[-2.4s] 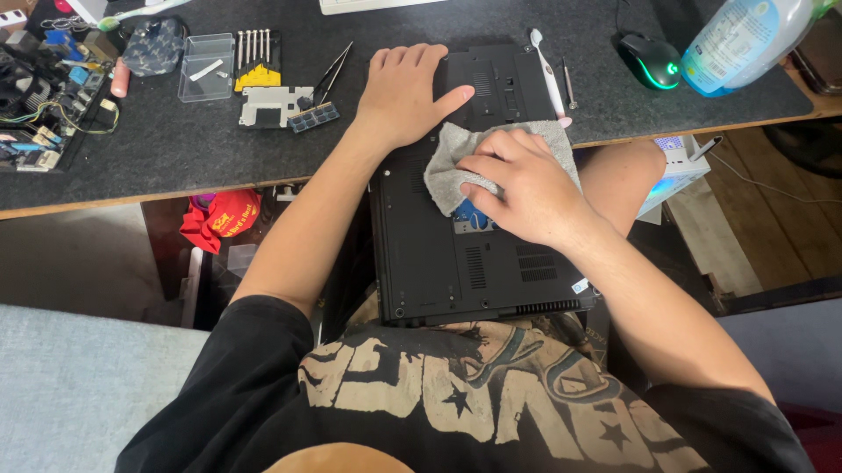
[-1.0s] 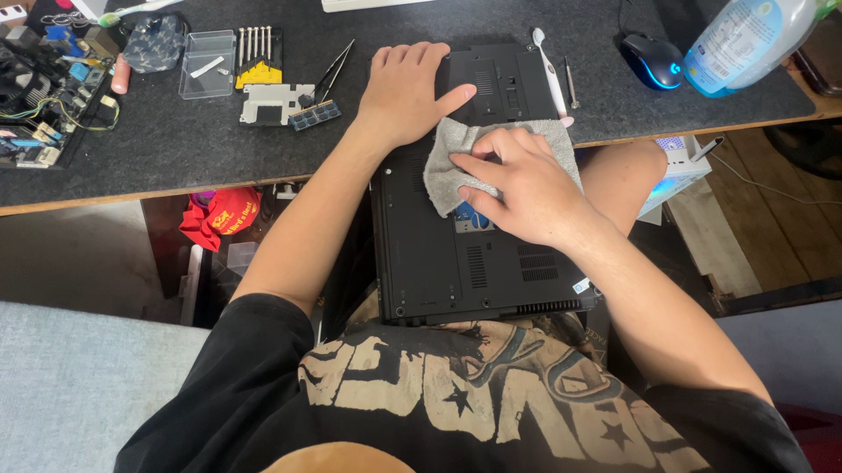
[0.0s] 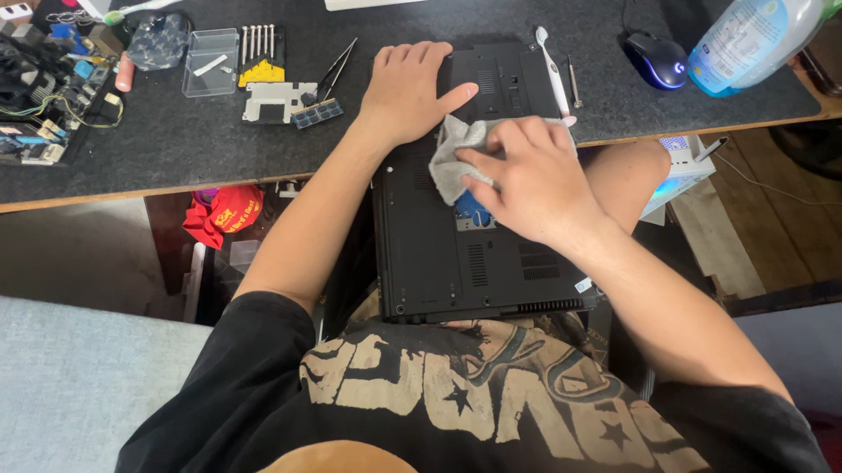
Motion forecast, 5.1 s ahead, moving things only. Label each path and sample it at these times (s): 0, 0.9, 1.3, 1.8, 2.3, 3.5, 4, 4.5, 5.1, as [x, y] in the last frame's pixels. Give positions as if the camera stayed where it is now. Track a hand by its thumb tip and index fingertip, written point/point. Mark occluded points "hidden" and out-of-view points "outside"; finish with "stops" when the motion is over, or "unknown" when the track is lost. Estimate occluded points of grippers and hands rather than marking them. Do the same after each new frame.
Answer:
black laptop: [474, 208] [475, 203] [472, 208] [478, 191] [473, 202] [478, 180] [487, 179] [478, 156] [467, 137]
gray cleaning cloth: [463, 148] [464, 146] [466, 145] [479, 142] [458, 148] hidden [603, 69] stops
left hand: [474, 92]/[450, 60] [473, 92]/[447, 60] [474, 91]/[449, 59] [473, 93]/[448, 60] [468, 90]/[442, 59] [463, 89]/[437, 57] [477, 90]/[452, 62] [472, 67]/[462, 35] [348, 131]/[337, 111]
right hand: [470, 188]/[465, 163] [471, 183]/[468, 163] [465, 195]/[463, 168] [492, 168]/[511, 163] [476, 183]/[468, 160] unknown

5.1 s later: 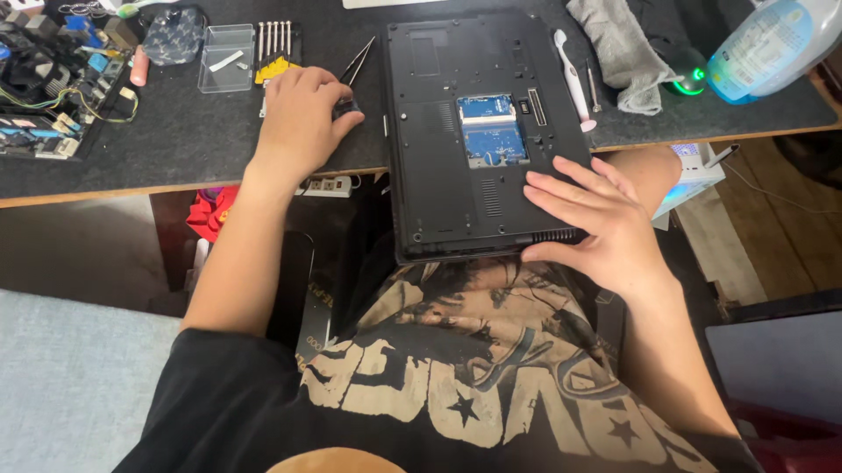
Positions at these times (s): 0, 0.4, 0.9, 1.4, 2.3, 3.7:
RAM module: [342, 108] [400, 104] [485, 97] [494, 105] [484, 112] [481, 111]
left hand: [361, 124]/[350, 104] [343, 47]/[343, 55] [495, 76]/[474, 91] [510, 86]/[489, 99] [468, 88]/[478, 86] [470, 111]/[463, 112]
right hand: [530, 261]/[531, 200] [530, 257]/[540, 197] [527, 256]/[539, 198] [526, 256]/[538, 197] [487, 108]/[487, 103] [491, 116]/[488, 107]

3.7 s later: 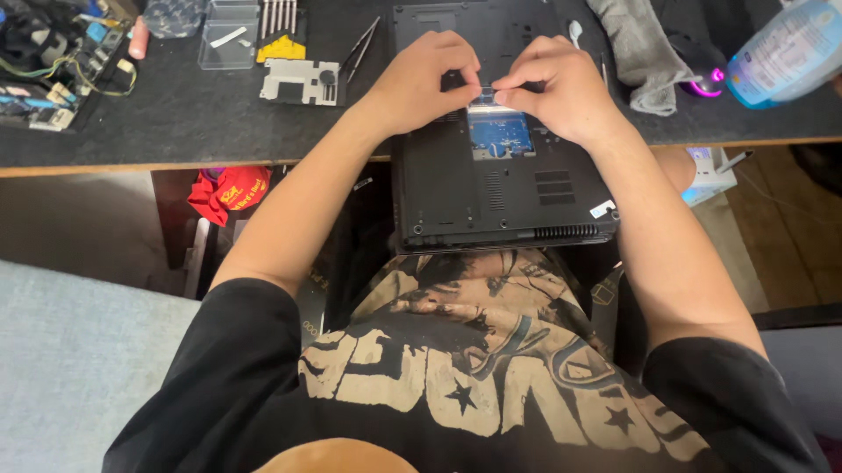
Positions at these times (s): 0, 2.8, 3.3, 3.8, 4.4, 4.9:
RAM module: [491, 97] [509, 78] stops
left hand: [479, 97]/[472, 98] [645, 330]/[540, 365] [315, 231]/[347, 146] [384, 133]/[366, 136] [328, 109]/[295, 59] [335, 93]/[325, 79]
right hand: [501, 103]/[498, 95] [777, 236]/[793, 214] unknown

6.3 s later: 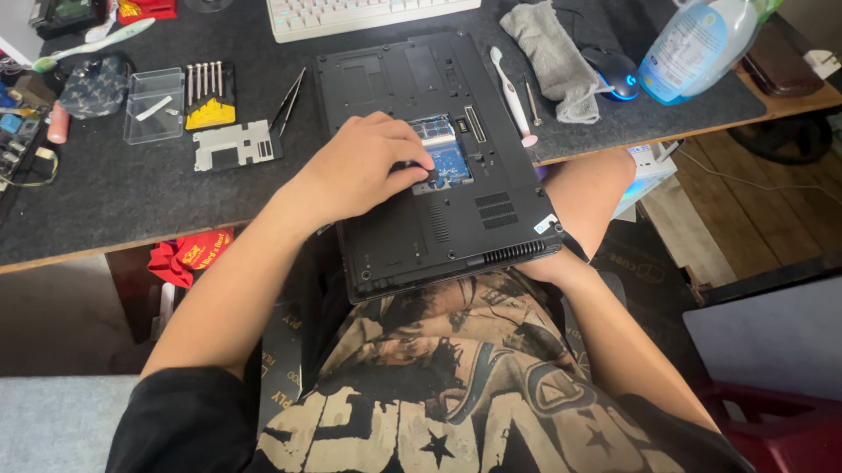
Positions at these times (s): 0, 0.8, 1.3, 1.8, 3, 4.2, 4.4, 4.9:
black and silver cover plate: [237, 146] [237, 146] [237, 146] [237, 146] [336, 158] [406, 122] [409, 126] [418, 136]
left hand: [426, 179]/[426, 177] [428, 184]/[432, 183] [424, 185]/[419, 194] [408, 191]/[419, 166] [327, 168]/[300, 179] [377, 123]/[379, 130] [391, 133]/[396, 130] [407, 139]/[415, 132]
right hand: [497, 230]/[500, 202] [496, 270]/[490, 229] [480, 270]/[476, 247] [471, 270]/[469, 253] [528, 382]/[486, 330] [446, 126]/[448, 123] [446, 133]/[449, 127] [454, 139]/[455, 137]

